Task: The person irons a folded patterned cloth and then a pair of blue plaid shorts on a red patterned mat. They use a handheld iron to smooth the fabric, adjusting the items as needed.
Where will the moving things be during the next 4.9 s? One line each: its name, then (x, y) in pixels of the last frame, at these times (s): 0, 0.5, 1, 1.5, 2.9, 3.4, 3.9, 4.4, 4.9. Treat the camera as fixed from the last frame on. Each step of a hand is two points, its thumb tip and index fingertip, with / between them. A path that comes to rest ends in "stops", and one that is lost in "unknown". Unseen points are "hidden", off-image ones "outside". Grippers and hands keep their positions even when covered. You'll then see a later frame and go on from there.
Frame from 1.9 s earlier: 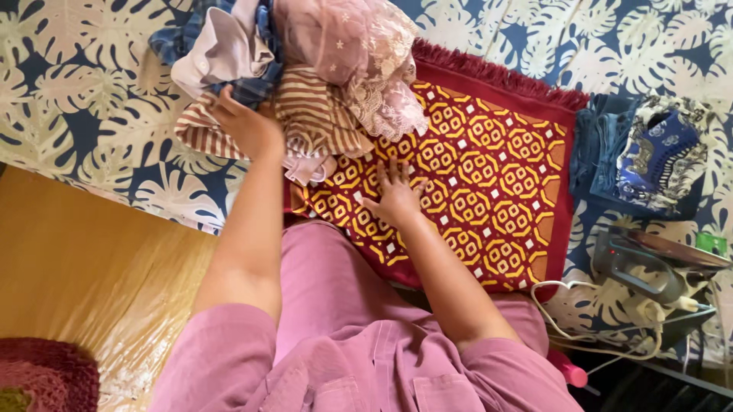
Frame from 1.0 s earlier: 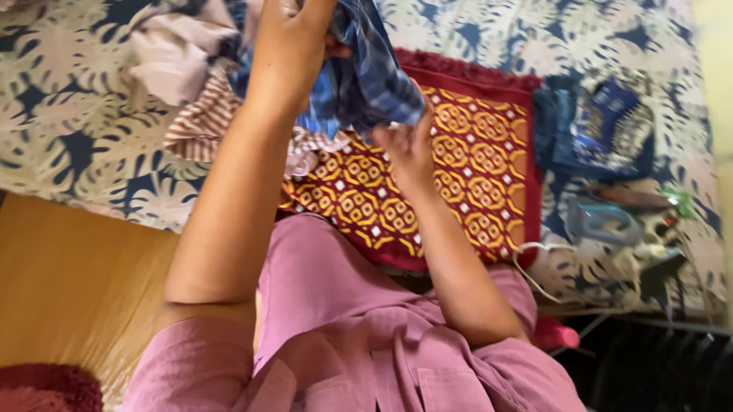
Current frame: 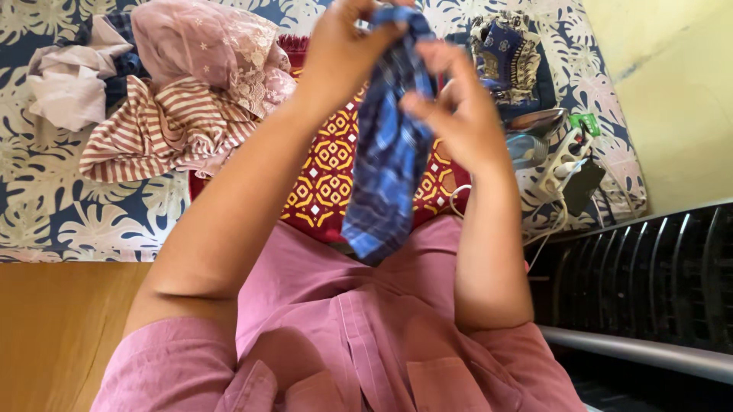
blue plaid shorts: (387, 137) (329, 120) (348, 122) (383, 139) (377, 111) (387, 124) (417, 66) (365, 121) (375, 130)
pink lace garment: (212, 51) (212, 51) (212, 51) (212, 51) (212, 51) (212, 51) (212, 51) (183, 38) (134, 61)
brown and white striped garment: (160, 132) (160, 132) (160, 132) (160, 132) (160, 132) (160, 132) (160, 132) (160, 132) (82, 154)
left hand: (398, 28)/(398, 8) (337, 7)/outside (353, 35)/(343, 18) (365, 61)/(342, 54) (343, 62)/(330, 35) unknown
right hand: (405, 102)/(419, 59) (499, 45)/(509, 52) (399, 96)/(403, 73) (429, 74)/(443, 42) (455, 72)/(476, 64) (465, 58)/(482, 32) (393, 111)/(391, 90) (289, 182)/(286, 160) (274, 146)/(277, 122)

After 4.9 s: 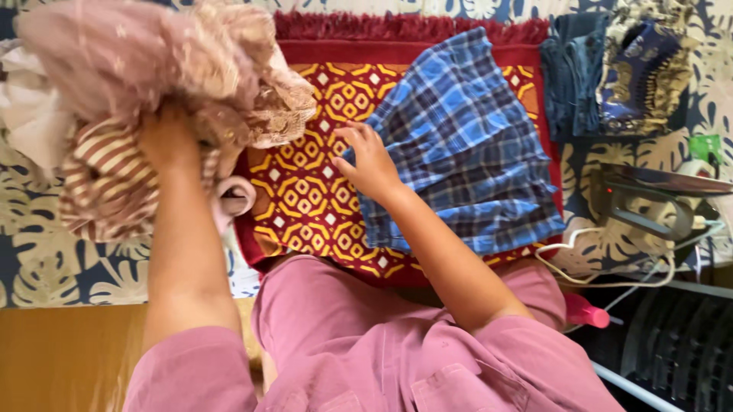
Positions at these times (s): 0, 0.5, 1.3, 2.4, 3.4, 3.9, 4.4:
blue plaid shorts: (460, 143) (459, 144) (395, 145) (477, 25) (399, 134) (384, 136) (389, 138)
pink lace garment: (166, 66) (151, 70) (177, 104) stops
left hand: (186, 109)/(179, 104) (227, 128)/(198, 114) (300, 173)/(277, 169) unknown
right hand: (335, 160)/(338, 131) (337, 167)/(340, 142) (489, 195)/(507, 183) (718, 44)/(708, 25) (435, 210)/(461, 174) (481, 188)/(495, 176) (501, 191)/(505, 194)

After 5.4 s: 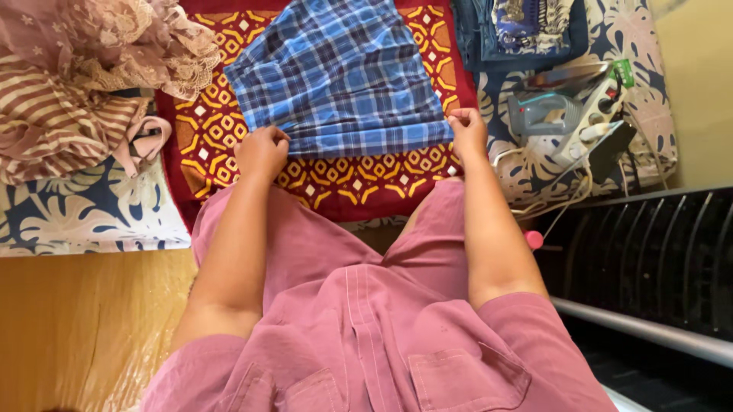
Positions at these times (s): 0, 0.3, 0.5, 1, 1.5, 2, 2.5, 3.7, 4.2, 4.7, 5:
left hand: (282, 142)/(285, 141) (283, 138)/(284, 140) (282, 141)/(280, 143) (289, 116)/(288, 106) (323, 119)/(320, 116) (325, 117)/(319, 114) (328, 97)/(323, 89) (298, 76)/(296, 69) (305, 79)/(299, 76) (303, 79)/(289, 84) (290, 75)/(276, 79)
right hand: (449, 117)/(452, 113) (432, 130)/(435, 121) (437, 130)/(438, 123) (447, 106)/(452, 104) (440, 104)/(445, 94) (450, 99)/(450, 93) (443, 77)/(451, 75) (441, 50)/(447, 44) (431, 45)/(438, 43) (444, 45)/(437, 42) (435, 48)/(441, 46)

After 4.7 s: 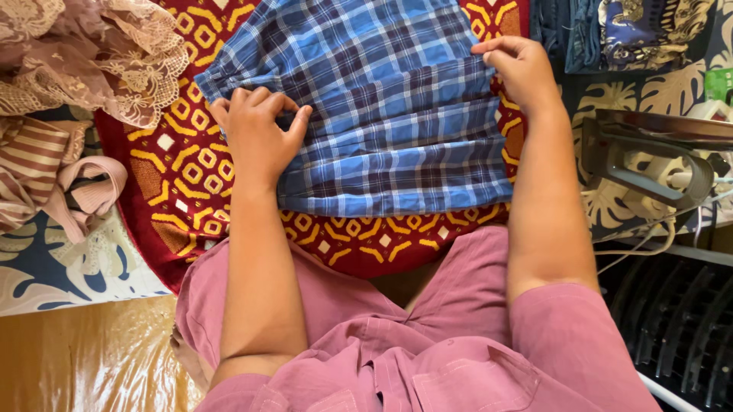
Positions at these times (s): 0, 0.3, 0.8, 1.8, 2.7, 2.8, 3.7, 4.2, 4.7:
left hand: (308, 107)/(290, 114) (290, 100)/(273, 104) (253, 94)/(253, 85) (252, 90)/(249, 94) (262, 66)/(255, 56) (262, 65)/(257, 60) (265, 66)/(259, 66) (251, 64)/(249, 72) (247, 63)/(239, 58)
right hand: (487, 55)/(478, 50) (473, 54)/(480, 51) (461, 21)/(470, 18) (460, 22)/(460, 21) outside outside outside outside outside

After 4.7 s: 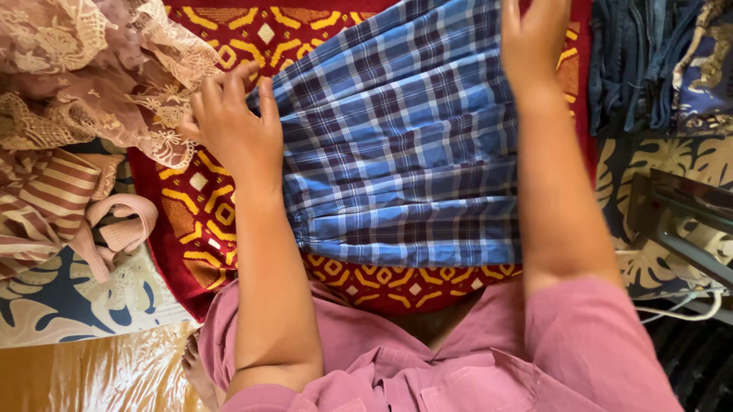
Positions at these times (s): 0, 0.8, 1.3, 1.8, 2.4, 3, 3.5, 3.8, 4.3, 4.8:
blue plaid shorts: (395, 135) (416, 163) (424, 176) (433, 197) (422, 215) (423, 228) (421, 223) (420, 224) (425, 216) (407, 220)
left hand: (265, 78)/(255, 71) (345, 107)/(323, 60) (430, 187)/(409, 184) (425, 227)/(410, 219) (410, 250)/(405, 244) (384, 246)/(363, 240) (333, 232)/(307, 235) (329, 227)/(302, 228) (434, 214)/(427, 170) (422, 209)/(422, 170)
right hand: outside (516, 93)/(529, 61) (530, 154)/(542, 144) (527, 204)/(531, 191) (534, 224)/(545, 221) (538, 225)/(536, 216) (537, 217)/(540, 211) (527, 218)/(539, 213) (540, 211)/(555, 205) (455, 189)/(479, 142)

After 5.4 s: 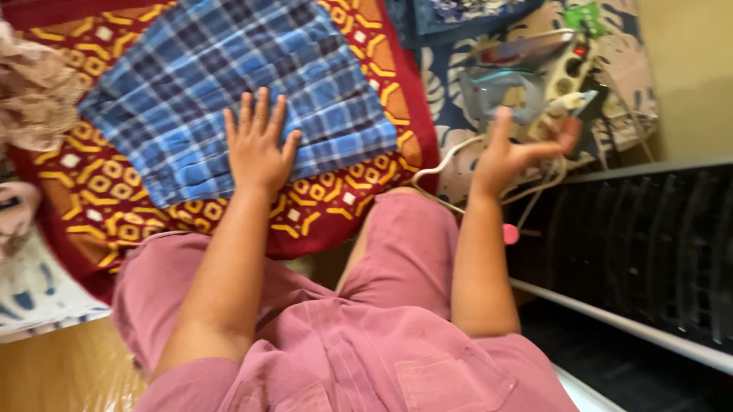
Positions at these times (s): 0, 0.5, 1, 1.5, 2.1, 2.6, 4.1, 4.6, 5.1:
blue plaid shorts: (240, 101) (240, 101) (240, 101) (240, 101) (240, 101) (240, 101) (218, 116) (226, 114) (235, 115)
grey and teal clothes iron: (510, 82) (491, 63) (334, 120) (338, 121) (386, 97) (398, 90) (311, 121) (366, 97) (408, 79)
left hand: (297, 129)/(280, 95) (296, 134)/(279, 100) (280, 130)/(263, 96) (278, 130)/(264, 96) (279, 130)/(267, 96) (158, 117)/(145, 105) (144, 147)/(110, 149) (143, 149)/(109, 152) (126, 150)/(105, 156)
right hand: (506, 114)/(560, 118) (504, 44)/(530, 29) (315, 82)/(350, 73) (325, 91)/(352, 78) (383, 57)/(407, 57) (381, 61)/(422, 50) (300, 104)/(324, 80) (358, 74)/(386, 54) (401, 59)/(432, 40)

